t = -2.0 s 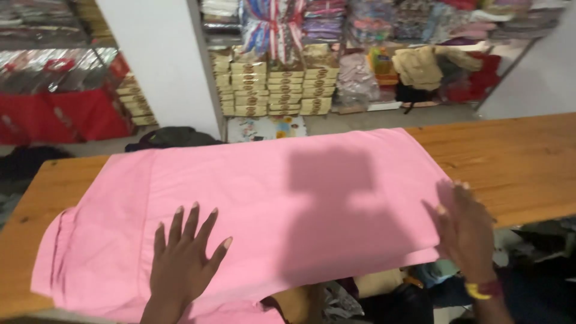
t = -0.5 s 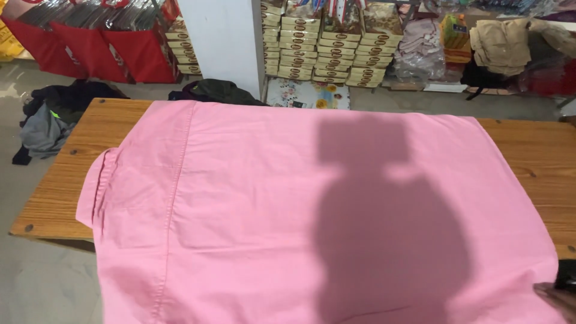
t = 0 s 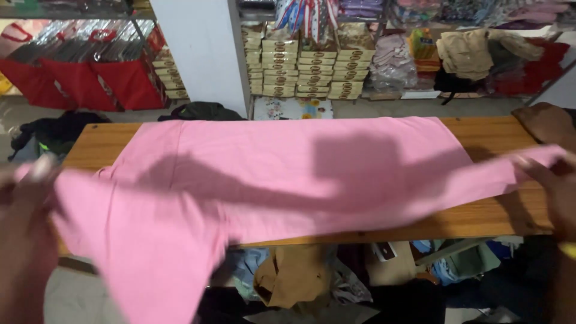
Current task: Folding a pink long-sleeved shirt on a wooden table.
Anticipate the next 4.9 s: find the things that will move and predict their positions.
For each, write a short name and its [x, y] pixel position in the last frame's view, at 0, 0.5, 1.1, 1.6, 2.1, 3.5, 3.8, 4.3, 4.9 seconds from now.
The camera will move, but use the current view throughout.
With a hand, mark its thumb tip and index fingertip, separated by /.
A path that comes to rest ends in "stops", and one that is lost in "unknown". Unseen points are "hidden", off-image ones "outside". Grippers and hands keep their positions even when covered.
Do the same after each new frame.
left hand: [51, 189]/[55, 193] [155, 168]/[142, 159] [131, 205]/[142, 194] [141, 199]/[146, 195] [163, 196]/[154, 185] [215, 207]/[199, 183] [216, 207]/[199, 182] [195, 201]/[186, 179] [150, 212]/[127, 185]

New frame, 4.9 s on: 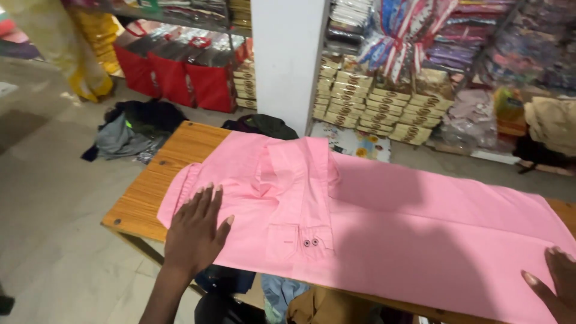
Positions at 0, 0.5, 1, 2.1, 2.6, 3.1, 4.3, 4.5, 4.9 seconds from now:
pink long-sleeved shirt: [349, 225] [349, 225] [349, 225] [342, 217] [334, 214] [332, 211] [343, 219] stops
left hand: [230, 218]/[216, 186] [235, 217]/[219, 185] [234, 215]/[218, 185] [234, 215]/[219, 184] [224, 216]/[195, 184] [210, 239]/[212, 211] [314, 253]/[324, 217] [312, 255]/[323, 217] [312, 263]/[323, 210]
right hand: [527, 278]/[532, 256] [387, 255]/[384, 223] [293, 293]/[276, 244] [313, 241]/[305, 230] unknown

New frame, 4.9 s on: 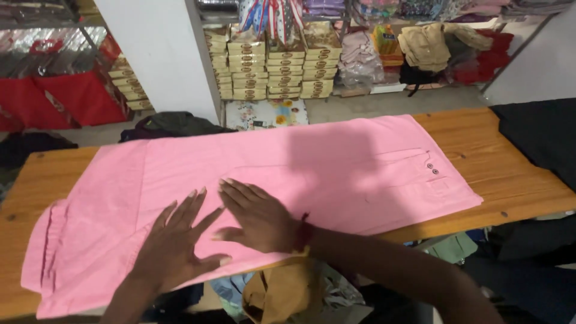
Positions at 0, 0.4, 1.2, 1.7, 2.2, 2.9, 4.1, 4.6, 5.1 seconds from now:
left hand: [228, 258]/[223, 201] [233, 261]/[227, 197] [348, 223]/[350, 187] [341, 217]/[328, 176] [189, 228]/[174, 193] [236, 207]/[224, 174] [258, 230]/[248, 185] [260, 240]/[251, 195] [308, 241]/[298, 191]
right hand: [224, 230]/[228, 186] [353, 190]/[360, 156] [360, 196]/[363, 164] [392, 192]/[400, 154] [387, 186]/[396, 153] [376, 181]/[375, 162] [387, 201]/[404, 167] [391, 214]/[407, 176] [340, 226]/[348, 185]

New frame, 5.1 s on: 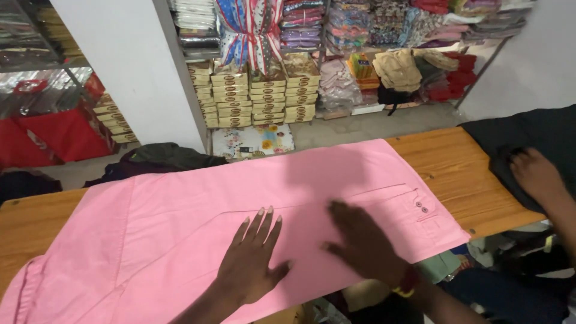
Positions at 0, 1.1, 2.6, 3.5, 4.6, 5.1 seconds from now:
left hand: [291, 265]/[278, 216] [131, 171]/[110, 182] [118, 187]/[96, 184] [76, 162]/[83, 164] [108, 184]/[95, 191] [93, 171]/[86, 174]
right hand: [323, 248]/[328, 206] [357, 133]/[374, 141] [363, 130]/[367, 138] [373, 120]/[377, 118] [363, 135]/[362, 129] [363, 129]/[365, 119]

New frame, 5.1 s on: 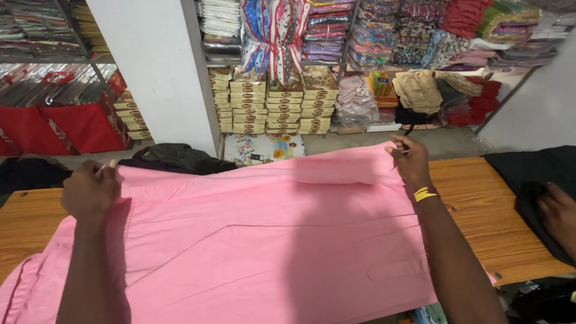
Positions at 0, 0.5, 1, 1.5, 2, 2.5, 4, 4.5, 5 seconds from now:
pink long-sleeved shirt: [250, 241] [250, 240] [250, 240] [255, 241] [257, 240] [259, 228] [278, 255] [276, 250] [278, 265]
left hand: [110, 167]/[103, 170] [94, 155]/[91, 162] [88, 154]/[86, 162] [95, 152]/[92, 159] [98, 161]/[97, 161] [83, 143]/[88, 144] [100, 321]/[76, 298] [98, 302]/[85, 288] [58, 305]/[70, 300]
right hand: [384, 149]/[387, 139] [388, 146]/[388, 138] [384, 149]/[392, 143] [373, 161]/[386, 153] [385, 148]/[389, 147] [405, 129]/[407, 129] [237, 203]/[230, 173] [203, 147]/[187, 146] [247, 300]/[237, 280]

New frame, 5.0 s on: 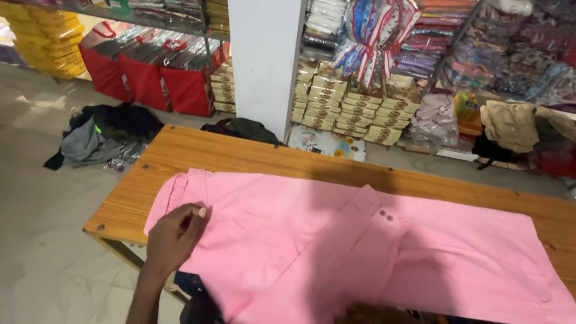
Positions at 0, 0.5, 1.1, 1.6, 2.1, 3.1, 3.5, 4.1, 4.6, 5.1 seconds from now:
left hand: [202, 210]/[205, 212] [223, 205]/[223, 191] [238, 219]/[241, 191] [237, 215]/[240, 187] [235, 211]/[239, 186] [324, 268]/[344, 241] [330, 267]/[346, 240] [333, 261]/[344, 240] [338, 266]/[351, 250] [343, 279]/[349, 264]
right hand: [343, 255]/[335, 237] [374, 236]/[386, 202] [373, 223]/[382, 193] outside outside [486, 267]/[483, 248] [540, 278]/[544, 262] [517, 301]/[521, 277] [523, 306]/[525, 292] [511, 302]/[518, 293]

